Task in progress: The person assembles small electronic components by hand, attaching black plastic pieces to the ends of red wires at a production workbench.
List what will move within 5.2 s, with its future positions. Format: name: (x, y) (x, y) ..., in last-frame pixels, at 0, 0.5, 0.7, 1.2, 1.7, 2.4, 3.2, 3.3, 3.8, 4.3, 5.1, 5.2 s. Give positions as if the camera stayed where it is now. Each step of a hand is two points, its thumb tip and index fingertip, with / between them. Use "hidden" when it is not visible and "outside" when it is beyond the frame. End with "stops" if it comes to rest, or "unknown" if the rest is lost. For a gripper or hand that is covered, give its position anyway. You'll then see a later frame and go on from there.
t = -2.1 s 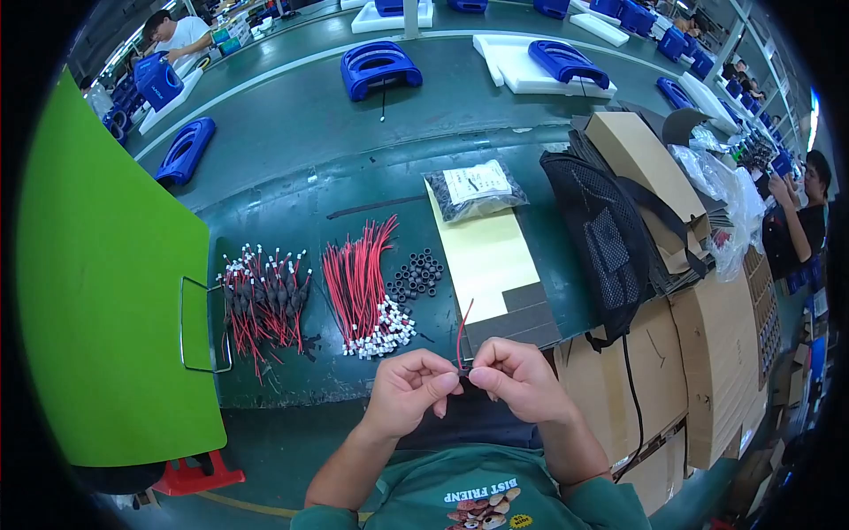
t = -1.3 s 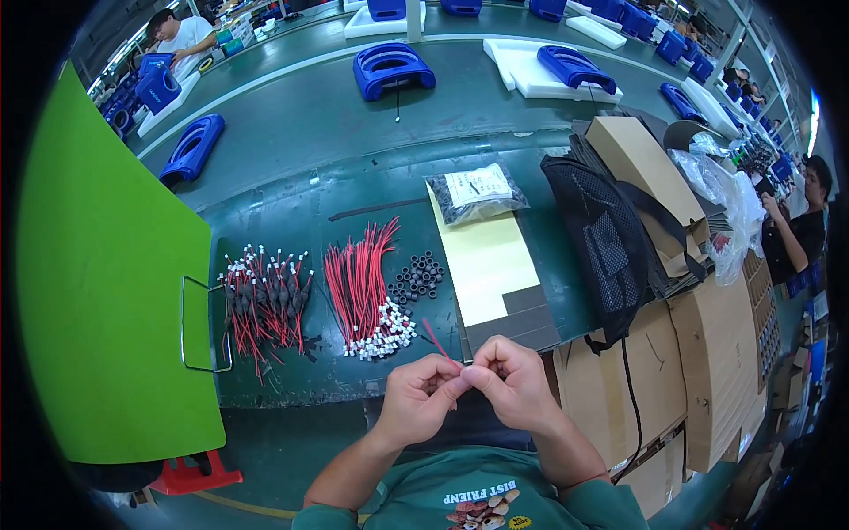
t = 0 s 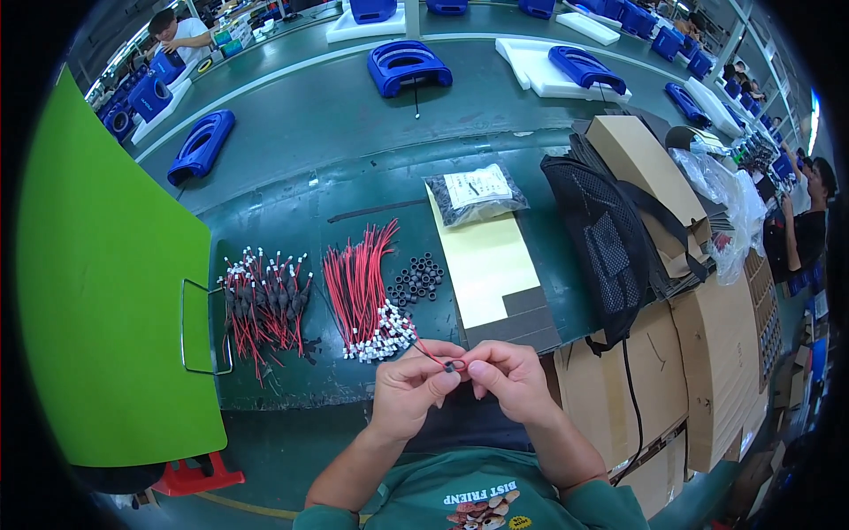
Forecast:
red wire with white connector and black ring: (448, 366) (445, 366) (448, 372) (437, 371) (465, 372) (509, 349) (478, 291) (481, 292) (486, 295) (491, 296) (500, 339) (499, 339)
dark gray adhesive foam strip: (524, 301) (524, 301) (524, 301) (524, 301) (524, 301) (524, 301) (524, 301) (524, 301) (503, 311) (600, 286) (546, 364) (543, 363)
left hand: (456, 378)/(459, 370) (454, 376)/(462, 365) (443, 378)/(451, 361) (435, 376)/(442, 370) (473, 393)/(479, 383) (501, 361)/(497, 340) (482, 296)/(487, 299) (484, 298)/(488, 301) (489, 302)/(492, 306) (492, 304)/(494, 305) (503, 356)/(503, 332) (502, 357)/(503, 332)
right hand: (474, 362)/(462, 364) (461, 385)/(455, 381) (461, 383)/(456, 387) (451, 394)/(450, 391) (470, 374)/(473, 368) (538, 350)/(542, 344) (522, 296)/(520, 291) (520, 296)/(517, 293) (516, 305)/(517, 300) (606, 275)/(612, 268) (527, 337)/(547, 324) (520, 332)/(540, 320)

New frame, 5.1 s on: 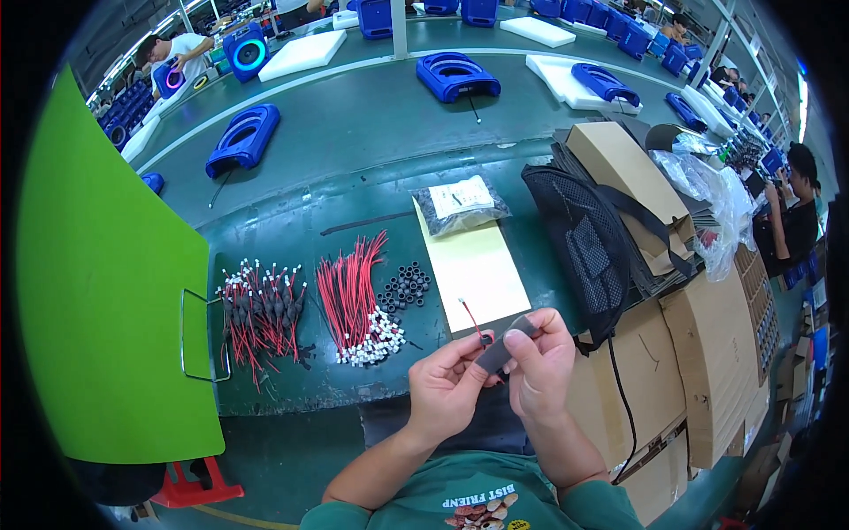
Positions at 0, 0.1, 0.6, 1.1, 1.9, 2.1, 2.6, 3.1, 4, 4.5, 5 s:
red wire with white connector and black ring: (486, 339) (484, 340) (483, 333) (475, 329) (476, 336) (476, 344) (478, 347) (467, 347) (447, 355) stops
dark gray adhesive foam strip: (505, 344) (502, 344) (489, 335) (469, 328) (469, 331) (472, 345) (472, 370) (456, 370) (454, 353) (447, 358) (453, 349)
left hand: (488, 356)/(488, 333) (487, 356)/(488, 333) (478, 349)/(481, 329) (466, 342)/(470, 324) (464, 341)/(474, 327) (466, 347)/(475, 337) (475, 360)/(480, 348) (468, 363)/(471, 352) (443, 353)/(451, 339) stops
right hand: (510, 336)/(529, 324) (503, 331)/(523, 320) (517, 316)/(526, 315) (481, 333)/(497, 322) (484, 333)/(495, 327) (484, 339)/(496, 335) (479, 350)/(488, 348) (466, 353)/(475, 351) (504, 342)/(499, 330) (502, 360)/(485, 338) (511, 347)/(499, 323)

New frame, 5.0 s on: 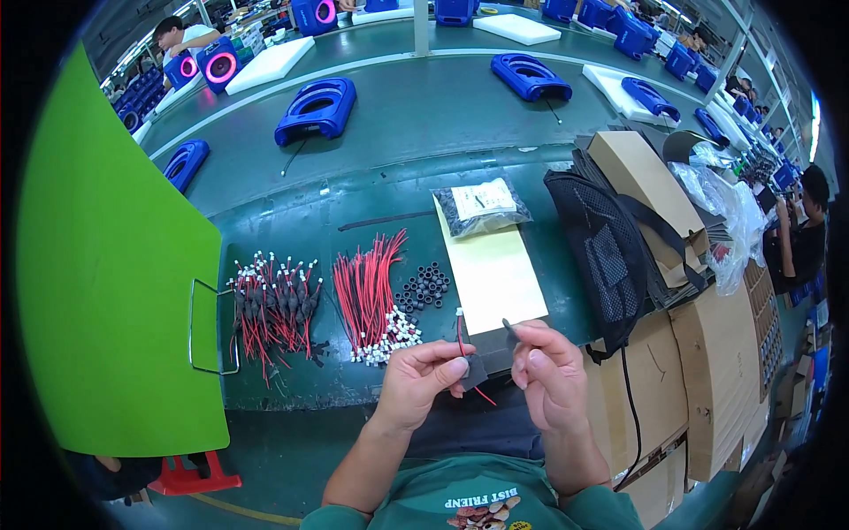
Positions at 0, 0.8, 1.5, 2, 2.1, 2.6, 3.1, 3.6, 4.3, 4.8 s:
red wire with white connector and black ring: (463, 356) (480, 361) (467, 358) (467, 368) (470, 367) (465, 367) (464, 365) (464, 363) (470, 360) (471, 368)
dark gray adhesive foam strip: (490, 356) (494, 364) (476, 367) (491, 355) (486, 359) (476, 364) (482, 361) (474, 369) (483, 362) (477, 379)
right hand: (532, 353)/(521, 328) (570, 381)/(504, 341) (505, 394)/(485, 350) (537, 369)/(522, 331) (532, 374)/(513, 334) (510, 395)/(501, 337) (549, 385)/(506, 331) (518, 399)/(497, 342) (562, 372)/(499, 346) (494, 370)/(488, 355)

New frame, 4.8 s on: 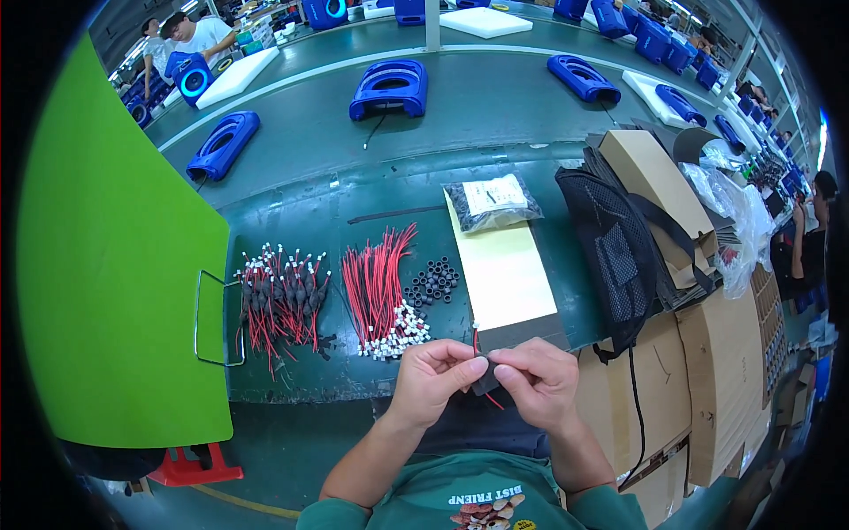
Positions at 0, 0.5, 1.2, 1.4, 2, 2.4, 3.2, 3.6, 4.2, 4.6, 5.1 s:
red wire with white connector and black ring: (480, 364) (481, 364) (478, 355) (477, 358) (474, 348) (479, 356) (483, 350) (483, 353) (487, 366) (488, 373) (487, 358)
dark gray adhesive foam strip: (486, 375) (487, 371) (485, 361) (485, 363) (482, 355) (487, 361) (487, 355) (486, 357) (491, 373) (492, 381) (492, 363)
left hand: (477, 361)/(481, 353) (473, 362)/(481, 349) (465, 355)/(474, 345) (463, 354)/(467, 344) (469, 354)/(475, 334) (466, 354)/(477, 340) (477, 346)/(481, 337) (480, 347)/(483, 343) (481, 359)/(487, 352) (478, 366)/(482, 364) (476, 350)/(480, 343)
right hand: (503, 367)/(498, 351) (502, 369)/(500, 349) (491, 382)/(491, 378) (494, 380)/(495, 376) (511, 370)/(505, 352) (508, 371)/(512, 354) (501, 373)/(501, 367) (500, 369)/(505, 362) (515, 365)/(518, 354) (502, 376)/(499, 370) (502, 375)/(500, 355)

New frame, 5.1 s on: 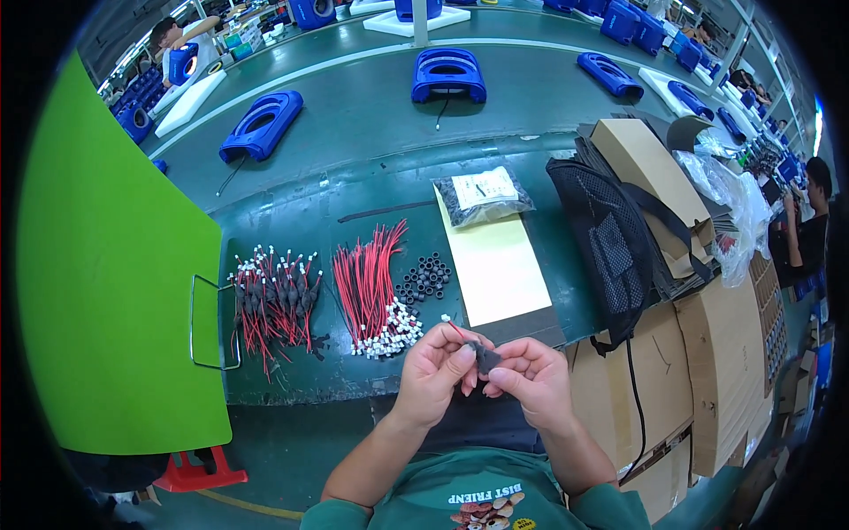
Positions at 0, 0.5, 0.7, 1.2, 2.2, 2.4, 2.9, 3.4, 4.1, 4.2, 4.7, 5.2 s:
red wire with white connector and black ring: (480, 354) (475, 356) (464, 356) (466, 347) (473, 348) (471, 350) (473, 364) (476, 361) (474, 365) (481, 366) (479, 368) (488, 371)
dark gray adhesive foam strip: (486, 359) (475, 360) (466, 360) (470, 351) (475, 349) (473, 351) (474, 364) (478, 362) (473, 365) (479, 367) (479, 368) (487, 371)
left hand: (468, 346)/(473, 339) (465, 353)/(477, 349) (456, 347)/(466, 342) (453, 341)/(456, 333) (466, 353)/(468, 341) (468, 351)/(470, 341) (469, 365)/(476, 358) (462, 360)/(470, 351) (469, 364)/(476, 357) (470, 365)/(483, 363) (470, 363)/(485, 372) (458, 352)/(475, 352)
right hand: (496, 371)/(494, 350) (501, 364)/(506, 351) (510, 356)/(513, 347) (486, 367)/(488, 357) (484, 358)/(486, 342) (486, 356)/(487, 348) (486, 365)/(486, 358) (493, 372)/(492, 353) (486, 365)/(493, 344) (494, 356)/(502, 330) (481, 373)/(482, 364) (501, 355)/(491, 357)

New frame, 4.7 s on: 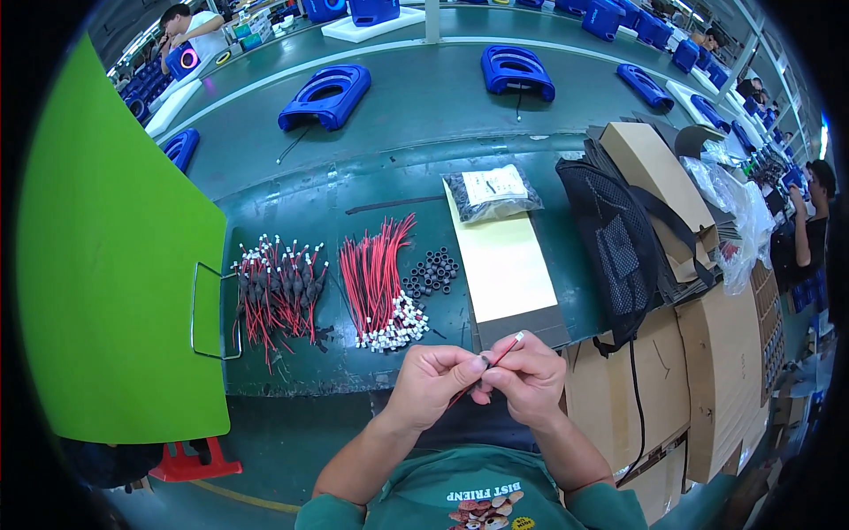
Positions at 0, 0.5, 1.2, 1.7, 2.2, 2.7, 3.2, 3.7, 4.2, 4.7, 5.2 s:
red wire with white connector and black ring: (484, 364) (493, 368) (476, 349) (497, 332) (483, 347) (492, 349) (451, 361) (434, 362) (431, 366) (435, 365) (459, 359)
dark gray adhesive foam strip: (484, 364) (492, 368) (475, 347) (496, 326) (481, 351) (487, 349) (448, 364) (428, 362) (431, 366) (435, 364) (459, 359)
left hand: (475, 360)/(489, 369) (464, 348)/(479, 349) (465, 338)/(480, 344) (465, 338)/(478, 331) (465, 357)/(478, 364) (471, 379)/(472, 369) (436, 357)/(448, 346) (407, 355)/(425, 345) (415, 361)/(424, 345) (421, 363)/(423, 346) (445, 356)/(465, 337)
right hand: (485, 369)/(487, 361) (506, 352)/(496, 354) (493, 367)/(487, 369) (501, 353)/(494, 355) (515, 341)/(509, 343) (490, 355)/(477, 346) (469, 367)/(459, 367) (445, 371)/(443, 372) (452, 375)/(451, 372) (519, 347)/(523, 356) (528, 329)/(533, 342)

